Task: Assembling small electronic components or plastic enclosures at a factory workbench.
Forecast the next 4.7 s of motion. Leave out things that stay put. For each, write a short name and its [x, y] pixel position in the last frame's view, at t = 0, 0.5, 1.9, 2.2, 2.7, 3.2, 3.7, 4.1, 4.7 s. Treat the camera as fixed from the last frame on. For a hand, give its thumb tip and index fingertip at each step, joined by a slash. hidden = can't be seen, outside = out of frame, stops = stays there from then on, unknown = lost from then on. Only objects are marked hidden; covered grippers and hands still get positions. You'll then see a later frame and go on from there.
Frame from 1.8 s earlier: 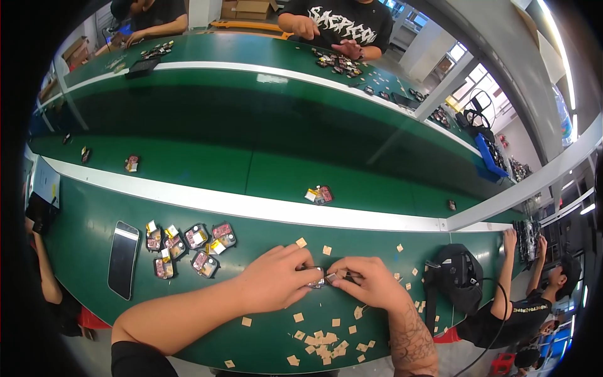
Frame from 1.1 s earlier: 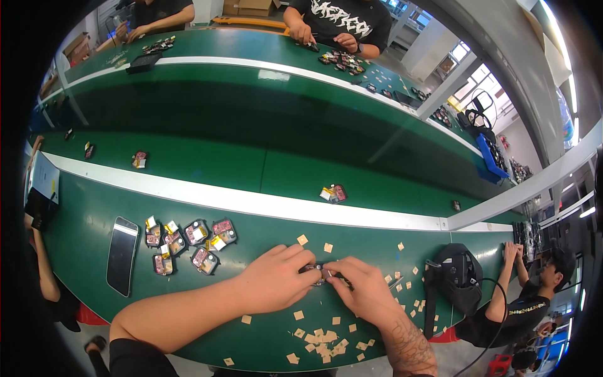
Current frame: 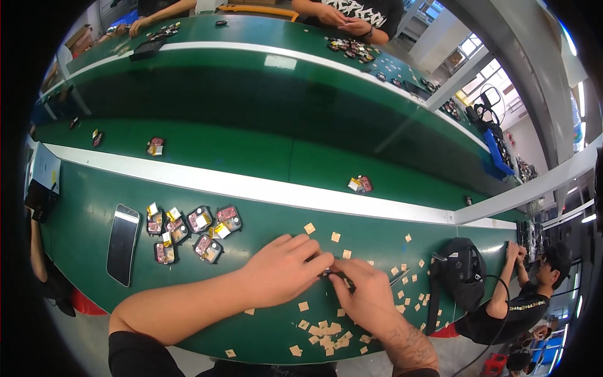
small black electronic module with red circuit board: [326, 270] [328, 270] [347, 268] [342, 268] [331, 271] [335, 273] [334, 272] [331, 271] [337, 271]
left hand: [315, 277]/[321, 266] [314, 278]/[321, 263] [300, 275]/[316, 260] [304, 274]/[320, 259] [305, 273]/[318, 256] [307, 279]/[325, 260] [308, 278]/[327, 259] [308, 278]/[326, 257] [301, 276]/[317, 268]
right hand: [334, 277]/[332, 261] [328, 275]/[328, 264] [328, 262]/[335, 255] [314, 271]/[320, 264] [315, 273]/[315, 266] [322, 274]/[322, 270] [323, 275]/[327, 270] [330, 268]/[334, 265] [347, 240]/[343, 240]

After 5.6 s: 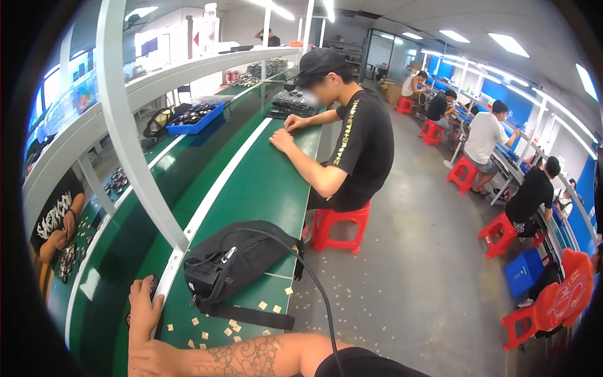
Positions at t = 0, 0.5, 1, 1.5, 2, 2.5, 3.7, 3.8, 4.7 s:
small black electronic module with red circuit board: [152, 285] [154, 276] [123, 309] stops
small black electronic module with red circuit board: [128, 319] [128, 319] [137, 361] outside outside stops
left hand: [159, 301]/[151, 280] [157, 286]/[152, 269] outside/[174, 367] outside outside stops
right hand: [143, 368]/[139, 362] outside [150, 367]/[139, 357] outside outside outside outside outside [182, 375]/[173, 370]

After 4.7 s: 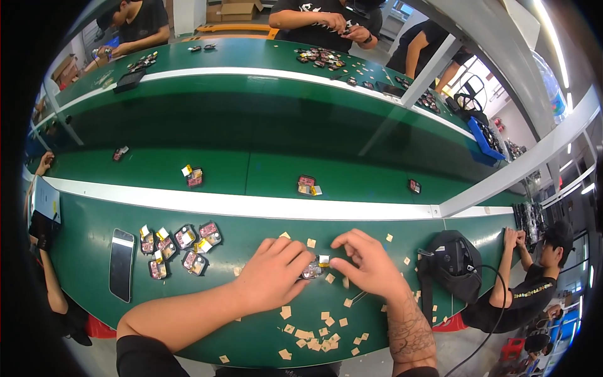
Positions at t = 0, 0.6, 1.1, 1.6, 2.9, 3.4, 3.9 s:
left hand: [305, 281]/[310, 260] [304, 279]/[311, 272] [302, 283]/[310, 272] [301, 281]/[309, 271] [307, 283]/[311, 266] stops
right hand: [335, 263]/[337, 252] [325, 262]/[319, 253] [329, 268]/[325, 255] [325, 271]/[322, 260] stops

